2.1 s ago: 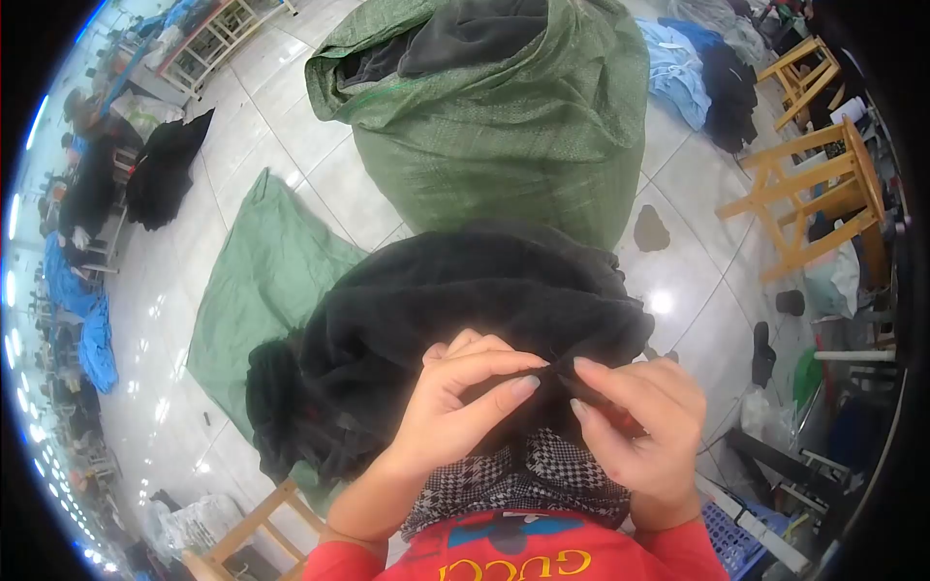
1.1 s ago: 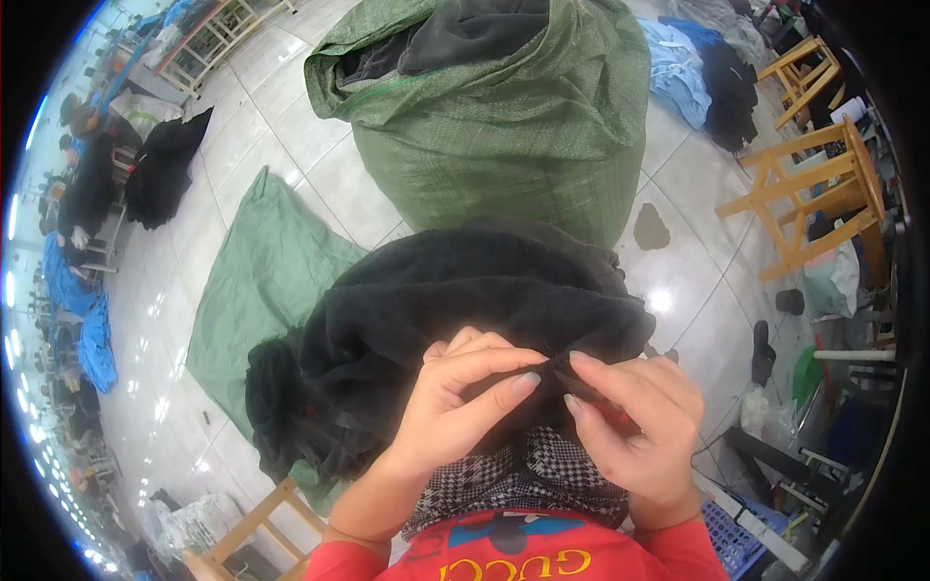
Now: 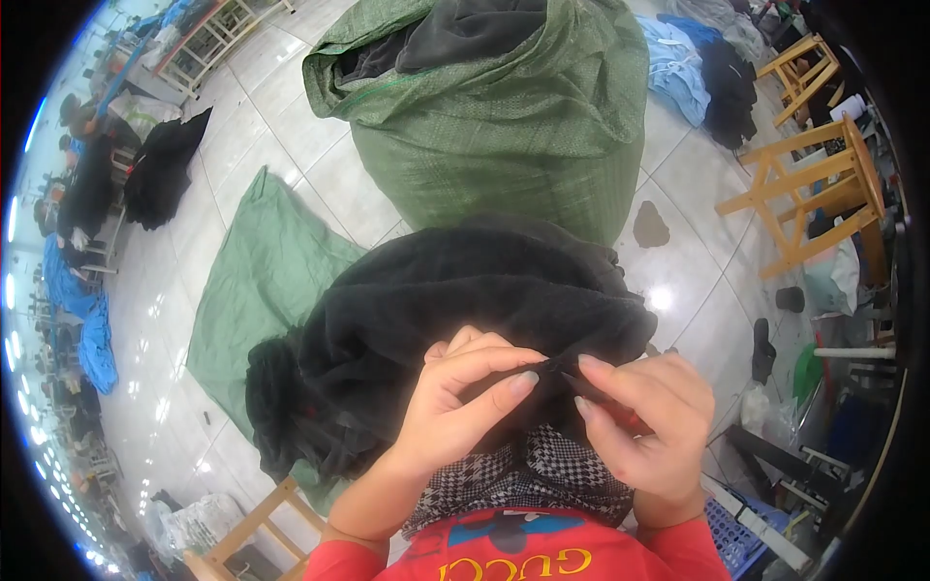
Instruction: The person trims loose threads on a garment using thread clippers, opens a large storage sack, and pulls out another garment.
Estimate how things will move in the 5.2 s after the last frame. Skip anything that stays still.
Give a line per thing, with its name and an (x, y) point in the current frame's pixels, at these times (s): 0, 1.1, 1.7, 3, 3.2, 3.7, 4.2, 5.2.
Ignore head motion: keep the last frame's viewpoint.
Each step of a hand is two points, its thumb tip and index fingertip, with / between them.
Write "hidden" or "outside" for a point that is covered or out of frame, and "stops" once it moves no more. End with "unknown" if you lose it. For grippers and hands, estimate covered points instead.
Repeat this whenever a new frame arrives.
red thread clippers: (607, 402) hidden (593, 394) (593, 399) (594, 396) (617, 368) (660, 329) (599, 403)
left hand: (529, 388)/(543, 366) (531, 392)/(543, 366) (533, 390)/(537, 366) (529, 375)/(538, 367) (533, 379)/(541, 363) (547, 400)/(552, 379) (537, 400)/(545, 378) (535, 389)/(543, 373)

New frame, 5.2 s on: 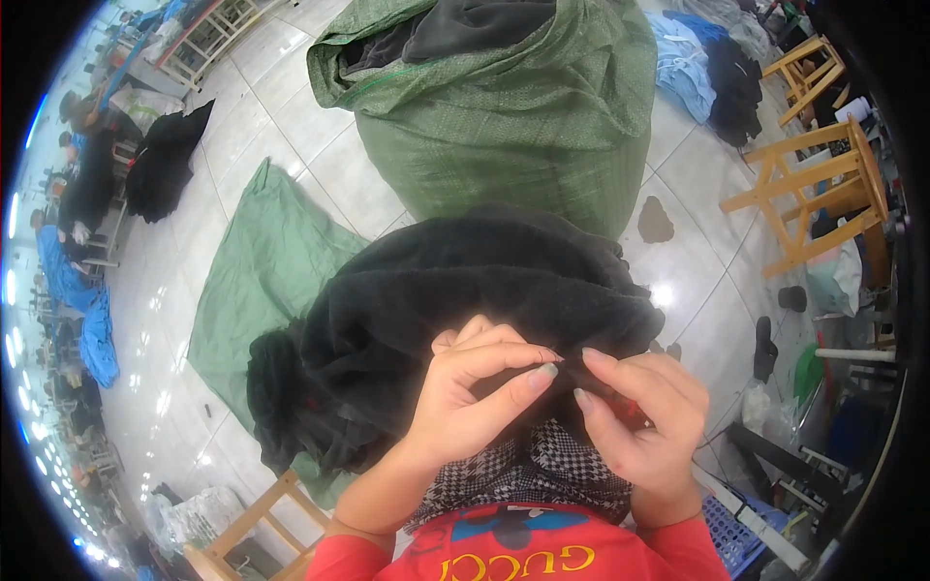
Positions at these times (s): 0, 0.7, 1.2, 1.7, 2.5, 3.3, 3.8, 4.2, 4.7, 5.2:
black fleece garment: (484, 302) (483, 300) (489, 304) (496, 284) (500, 299) (500, 299) (502, 300) (503, 300) (503, 300) (519, 287)
red thread clippers: (610, 397) (638, 383) (620, 378) (674, 350) (629, 408) (663, 368) (633, 402) (634, 401) (664, 366) (653, 362)
left hand: (546, 381)/(554, 365) (541, 375)/(548, 362) (541, 374)/(554, 371) (564, 371)/(575, 352) (564, 357)/(567, 352) (559, 356)/(559, 357) (562, 359)/(561, 356) (562, 359)/(562, 357) (562, 368)/(562, 367) (579, 360)/(574, 362)
right hand: (589, 392)/(595, 356) (610, 380)/(620, 337) (581, 364)/(599, 354) (649, 374)/(668, 299) (606, 408)/(619, 368) (626, 370)/(654, 317) (622, 396)/(627, 363) (621, 400)/(624, 365) (627, 365)/(650, 312) (626, 380)/(643, 322)

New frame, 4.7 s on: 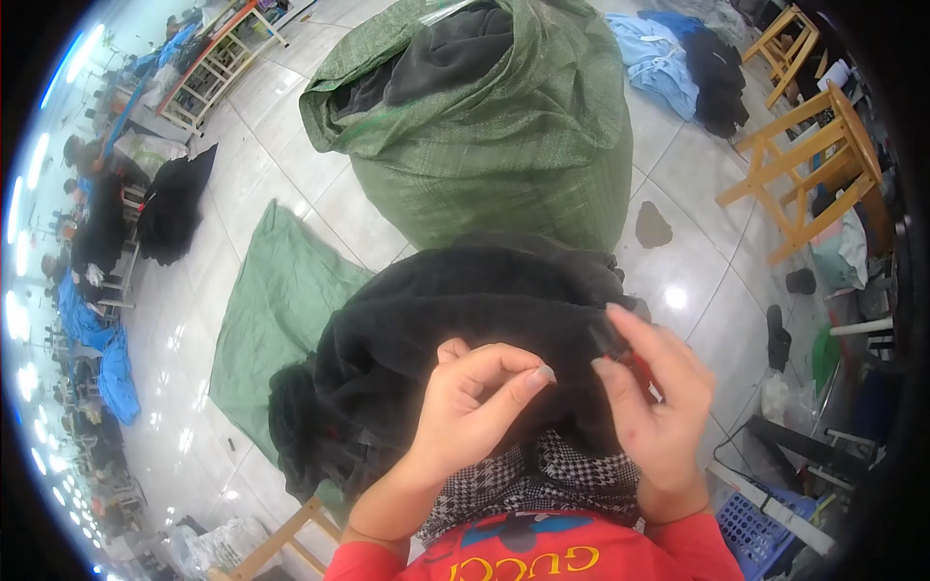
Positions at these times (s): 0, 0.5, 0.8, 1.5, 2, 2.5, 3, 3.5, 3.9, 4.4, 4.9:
black fleece garment: (480, 320) (488, 307) (506, 298) (490, 322) (489, 326) (486, 316) (489, 315) (503, 312) (498, 312) (489, 313) (483, 315)
red thread clippers: (634, 366) (627, 363) (625, 373) (639, 362) (646, 368) (641, 396) (640, 388) (629, 399) (626, 392) (620, 395) (614, 400)
left hand: (539, 376)/(541, 375) (549, 368)/(545, 369) (522, 364)/(520, 348) (561, 401)/(553, 387) (562, 404)/(559, 384) (546, 363)/(537, 382) (566, 383)/(551, 380) (572, 393)/(558, 385) (559, 379)/(549, 374) (559, 380)/(547, 372) (550, 371)/(543, 370)
right hand: (599, 369)/(612, 317) (601, 383)/(614, 327) (596, 387)/(627, 325) (630, 385)/(641, 330) (635, 392)/(650, 333) (627, 404)/(623, 367) (628, 401)/(619, 363) (611, 413)/(596, 389) (607, 405)/(590, 380) (596, 409)/(586, 381) (587, 408)/(578, 381)

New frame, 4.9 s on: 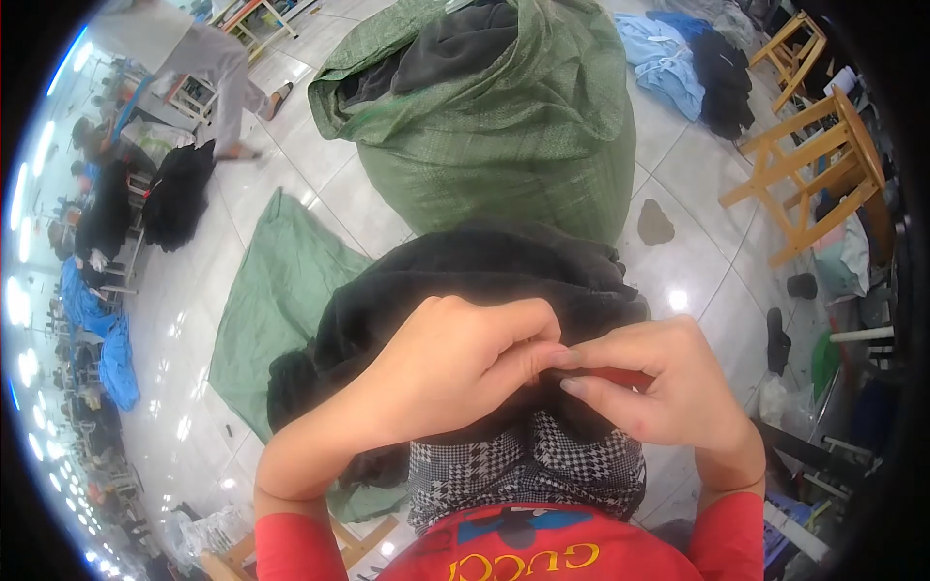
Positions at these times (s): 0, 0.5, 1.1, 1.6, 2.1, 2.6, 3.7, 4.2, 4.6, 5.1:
black fleece garment: (480, 289) (483, 301) (467, 305) (467, 305) (464, 305) (463, 302) (460, 302) (451, 279) (452, 270) (456, 264)
red thread clippers: (607, 378) (603, 414) (590, 386) (584, 382) (586, 384) (602, 359) (595, 365) (587, 370) stops
left hand: (543, 346)/(537, 345) (512, 389)/(517, 381) (517, 371)/(526, 369) (519, 369)/(526, 369) (517, 371)/(526, 366) (518, 374)/(528, 366) (517, 356)/(506, 360) (508, 333)/(495, 341) (527, 332)/(525, 334) (536, 334)/(537, 328)
right hand: (581, 384)/(572, 357) (580, 434)/(600, 386) (585, 396)/(589, 365) (577, 396)/(584, 358) (583, 395)/(587, 361) (575, 373)/(595, 331) (585, 380)/(581, 336) (569, 388)/(561, 344) (562, 390)/(550, 346) (567, 389)/(554, 351)

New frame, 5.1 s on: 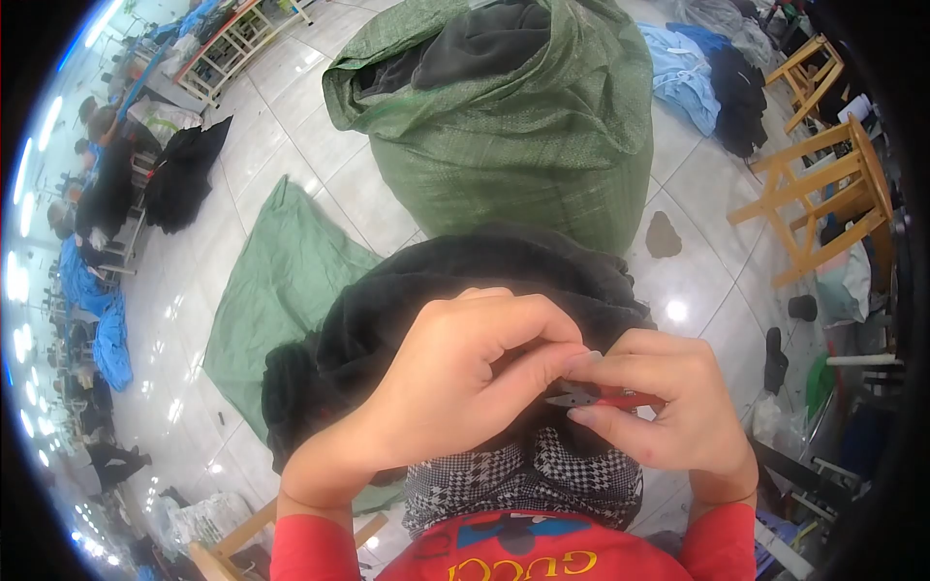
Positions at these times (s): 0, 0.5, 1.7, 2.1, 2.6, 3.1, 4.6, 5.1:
black fleece garment: (487, 279) (487, 271) (487, 310) (484, 337) (489, 336) (488, 334) (493, 319) (483, 291)
red thread clippers: (604, 398) (615, 393) (628, 392) (616, 432) (612, 438) (604, 427) (632, 327) (600, 321)
left hand: (564, 356)/(567, 351) (560, 342)/(568, 339) (552, 422)/(536, 407) (547, 434)/(552, 429) (549, 432)/(544, 432) (546, 435)/(535, 431) (471, 329)/(473, 324) (510, 361)/(523, 351)
right hand: (588, 411)/(579, 374) (602, 408)/(599, 376) (590, 418)/(591, 401) (597, 452)/(577, 418) (599, 452)/(577, 420) (585, 437)/(574, 417) (603, 325)/(590, 336) (563, 336)/(558, 337)

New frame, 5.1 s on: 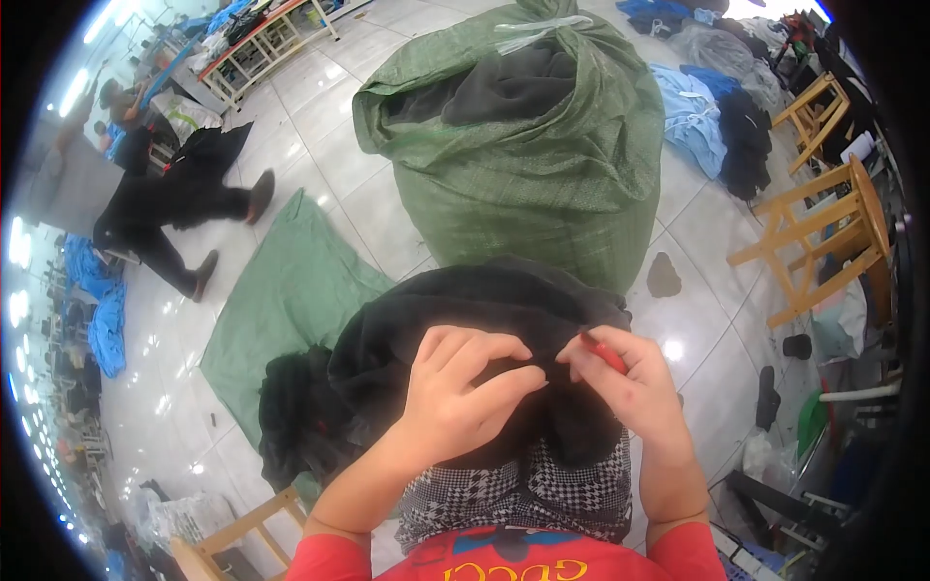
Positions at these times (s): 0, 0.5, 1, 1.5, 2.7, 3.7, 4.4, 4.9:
black fleece garment: (494, 320) (519, 335) (452, 317) (224, 390) (269, 370) stops
red thread clippers: (603, 352) (607, 345) hidden hidden (764, 329) (681, 261) (693, 254) hidden
dark gray fleece garment: (509, 84) (509, 84) (509, 84) (509, 84) (509, 84) (516, 104) (494, 129) (503, 141)
left hand: (521, 383)/(535, 374) (538, 404)/(546, 356) (357, 340)/(351, 317) (82, 434)/(82, 419) (433, 127)/(406, 79) (523, 143)/(503, 143) (497, 199)/(492, 207) (530, 227)/(499, 248)
right hand: (570, 363)/(565, 364) (589, 355)/(579, 362) unknown

